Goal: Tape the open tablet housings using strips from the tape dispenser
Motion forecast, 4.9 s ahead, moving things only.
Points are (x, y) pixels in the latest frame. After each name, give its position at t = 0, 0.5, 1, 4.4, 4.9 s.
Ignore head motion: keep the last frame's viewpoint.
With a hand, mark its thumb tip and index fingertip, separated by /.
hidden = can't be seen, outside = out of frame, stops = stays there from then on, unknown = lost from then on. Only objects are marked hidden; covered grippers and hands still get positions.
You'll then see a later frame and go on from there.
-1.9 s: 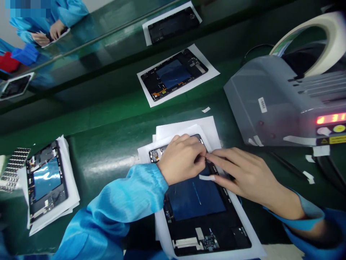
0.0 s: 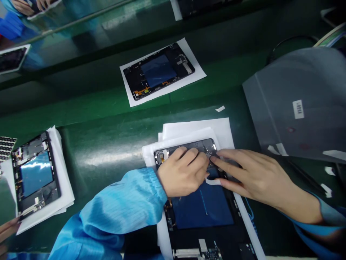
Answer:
open black tablet housing on white sheet: (159, 72) (159, 72) (159, 72) hidden (198, 201)
short white tape strip: (212, 181) (212, 182) (223, 164) hidden hidden
right hand: (220, 172)/(215, 160) (218, 174)/(213, 160) (226, 170)/(221, 159) (220, 187)/(203, 174) unknown

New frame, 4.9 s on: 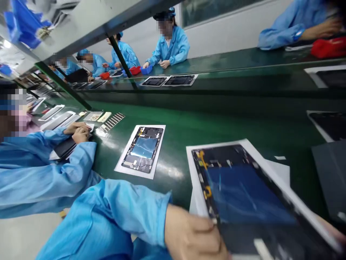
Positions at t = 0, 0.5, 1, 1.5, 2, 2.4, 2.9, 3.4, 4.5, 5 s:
open black tablet housing on white sheet: (249, 199) (237, 220) (243, 213) (248, 213) stops
short white tape strip: hidden hidden outside outside outside (339, 203) (237, 162) (234, 163) stops
left hand: (214, 246)/(214, 239) (199, 205)/(199, 176) (221, 204)/(222, 171) (205, 196)/(211, 175) unknown

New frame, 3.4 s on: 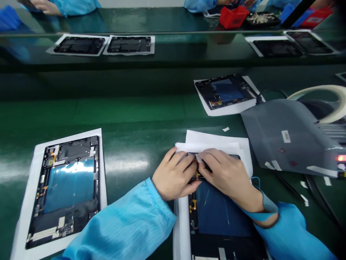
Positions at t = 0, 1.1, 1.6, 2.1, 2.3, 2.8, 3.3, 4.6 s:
short white tape strip: (327, 181) (327, 181) (331, 178) outside (231, 204) (211, 192) (213, 203) (202, 174)
left hand: (201, 181)/(198, 165) (197, 178)/(196, 161) (188, 172)/(196, 158) (198, 175)/(201, 164) (196, 180)/(198, 175) (194, 185)/(197, 174) (197, 185)/(199, 175) (197, 187)/(201, 175)
right hand: (203, 160)/(200, 158) (205, 168)/(195, 162) (327, 192)/(345, 181) (323, 200)/(323, 194) (234, 209)/(226, 193) (203, 188)/(201, 166) (207, 198)/(204, 177) (215, 181)/(202, 177)

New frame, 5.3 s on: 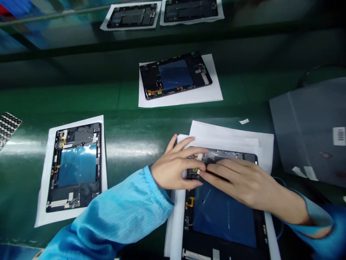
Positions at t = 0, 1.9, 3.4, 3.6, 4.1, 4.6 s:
short white tape strip: hidden outside (276, 205) (270, 201) (261, 194) (253, 201)
left hand: (198, 183)/(203, 172) (195, 176)/(203, 172) (241, 174)/(241, 178) (254, 178)/(251, 181) (247, 172)/(246, 177) (245, 172)/(240, 173)
right hand: (219, 179)/(204, 174) outside (276, 201)/(276, 190) (270, 197)/(268, 181) (265, 187)/(253, 168) (254, 191)/(247, 172)

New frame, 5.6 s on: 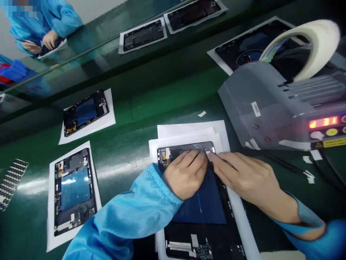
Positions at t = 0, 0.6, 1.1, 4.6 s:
open black tablet housing on white sheet: (197, 201) (197, 201) (195, 199) (31, 213)
open black tablet housing on white sheet: (86, 113) (86, 113) (86, 113) (211, 192)
left hand: (204, 169)/(208, 158) (208, 168)/(210, 159) (153, 167)/(152, 170) outside
right hand: (217, 161)/(211, 156) (219, 171)/(212, 164) (218, 172)/(208, 159) (247, 250)/(258, 225)

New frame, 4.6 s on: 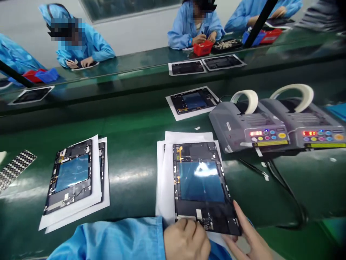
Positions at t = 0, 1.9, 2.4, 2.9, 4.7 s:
short white tape strip: (258, 152) (258, 152) (261, 148) (225, 184) (186, 152)

